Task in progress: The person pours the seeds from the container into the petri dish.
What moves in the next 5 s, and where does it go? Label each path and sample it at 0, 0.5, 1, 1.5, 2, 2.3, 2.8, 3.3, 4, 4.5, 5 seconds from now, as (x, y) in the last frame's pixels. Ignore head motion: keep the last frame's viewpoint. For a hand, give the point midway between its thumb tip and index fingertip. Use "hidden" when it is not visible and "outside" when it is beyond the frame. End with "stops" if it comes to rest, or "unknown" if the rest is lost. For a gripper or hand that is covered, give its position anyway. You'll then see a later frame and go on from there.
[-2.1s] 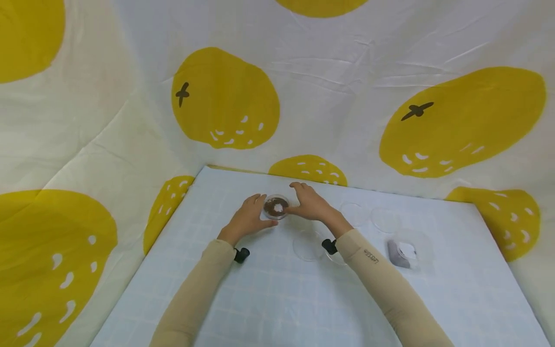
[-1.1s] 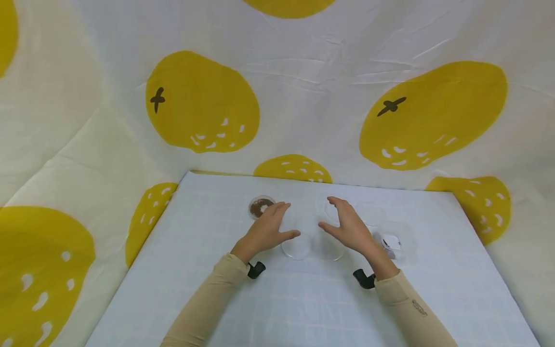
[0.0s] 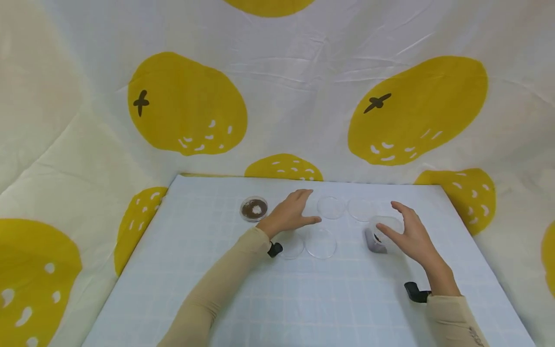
clear plastic seed container: (382, 235) (382, 235) (382, 235) (386, 233) (387, 228) (383, 214) (368, 201) (360, 198) (352, 196) (348, 196) (345, 196)
left hand: (316, 206) (325, 201) stops
right hand: (388, 215) (400, 226) (394, 232) (391, 232) (391, 226) (387, 214) (372, 197) (365, 195) (356, 195) (352, 195) (350, 195)

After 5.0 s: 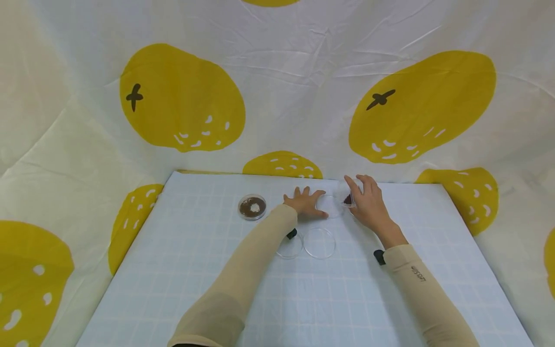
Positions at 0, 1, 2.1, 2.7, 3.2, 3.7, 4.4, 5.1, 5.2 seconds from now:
clear plastic seed container: (345, 195) (344, 195) (342, 194) (342, 194) (343, 194) (348, 193) (355, 195) (362, 198) (362, 198)
right hand: (350, 194) (348, 193) (346, 194) (347, 193) (347, 193) (351, 192) (358, 191) (370, 191) (371, 191)

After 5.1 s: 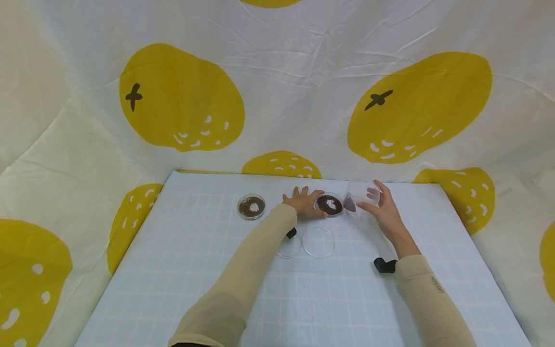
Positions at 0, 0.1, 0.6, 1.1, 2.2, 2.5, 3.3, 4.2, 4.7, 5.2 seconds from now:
clear plastic seed container: (361, 198) (361, 198) (375, 201) (402, 214) (412, 230) stops
right hand: (368, 191) (369, 191) (385, 194) (412, 210) (421, 228) (422, 229) (434, 209) (383, 184) (367, 197) (364, 208)

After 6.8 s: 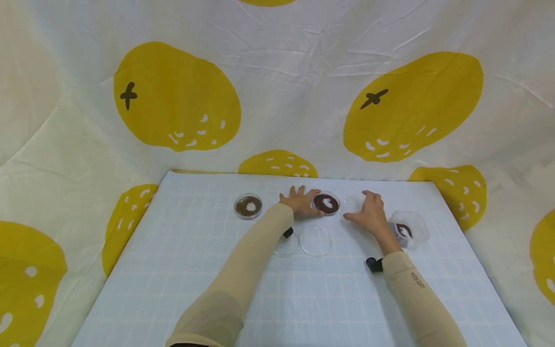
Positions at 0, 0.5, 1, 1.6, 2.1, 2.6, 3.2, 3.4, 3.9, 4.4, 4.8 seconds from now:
clear petri dish lid: (354, 204) (350, 202) (343, 199) (334, 198) (326, 198) (323, 200) stops
right hand: (356, 205) (350, 201) (342, 195) (333, 195) (329, 194) (323, 197) (322, 199) (322, 199) (321, 199) (323, 199) (327, 198)

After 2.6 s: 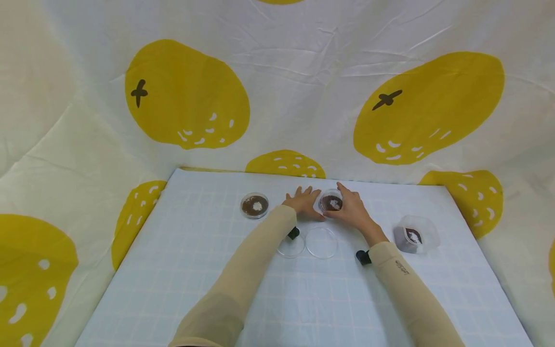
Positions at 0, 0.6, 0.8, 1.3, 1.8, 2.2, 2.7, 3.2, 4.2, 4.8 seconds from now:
right hand: (331, 198) (330, 200) (330, 200) (329, 201) (330, 201) (335, 200) (339, 207) (343, 217) (411, 221) (424, 227)

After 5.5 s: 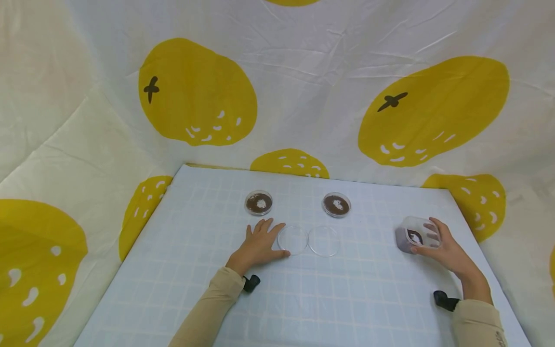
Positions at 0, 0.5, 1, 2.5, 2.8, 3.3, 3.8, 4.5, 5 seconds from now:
clear plastic seed container: (416, 235) (412, 232) (394, 227) (327, 223) (320, 224) (312, 224) (309, 224) stops
right hand: (424, 233) (419, 230) (398, 225) (330, 223) (323, 225) (316, 225) (312, 225) (309, 223) (306, 223)

